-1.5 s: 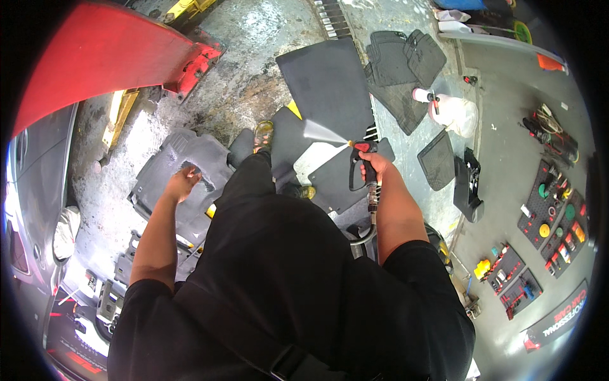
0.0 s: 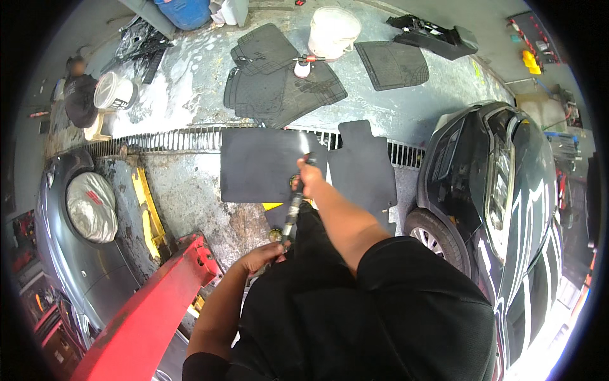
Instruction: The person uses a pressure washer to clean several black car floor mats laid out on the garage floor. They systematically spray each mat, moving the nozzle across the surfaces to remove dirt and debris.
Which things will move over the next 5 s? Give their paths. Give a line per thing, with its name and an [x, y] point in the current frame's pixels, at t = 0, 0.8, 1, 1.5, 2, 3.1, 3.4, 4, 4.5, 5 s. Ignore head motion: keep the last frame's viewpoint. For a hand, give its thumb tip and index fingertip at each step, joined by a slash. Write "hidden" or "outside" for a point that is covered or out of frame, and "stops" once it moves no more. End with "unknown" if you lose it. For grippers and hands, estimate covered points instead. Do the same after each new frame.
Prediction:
pressure washer spray gun: [304, 177] [262, 149] [253, 146] [258, 155] [317, 139] [335, 175] [343, 172] [325, 185] [336, 188] [312, 176]
black pressure washer hose: [282, 248] [268, 216] [277, 209] [282, 221] [284, 201] [271, 178] [269, 174] [263, 174] [268, 170] [239, 177]
left hand: [283, 245]/[289, 240] [268, 221]/[270, 235] [279, 215]/[281, 230] [283, 230]/[284, 239] [286, 209]/[280, 216] [216, 136]/[222, 129] [205, 133]/[209, 125] [191, 132]/[197, 130] [225, 111]/[229, 110] [225, 72]/[230, 73]
right hand: [298, 158]/[298, 165] [245, 132]/[251, 141] [231, 138]/[239, 143] [239, 149]/[246, 152] [312, 120]/[312, 130] [341, 164]/[345, 168] [341, 164]/[354, 175] [330, 176]/[330, 188] [336, 181]/[338, 189] [318, 164]/[323, 179]

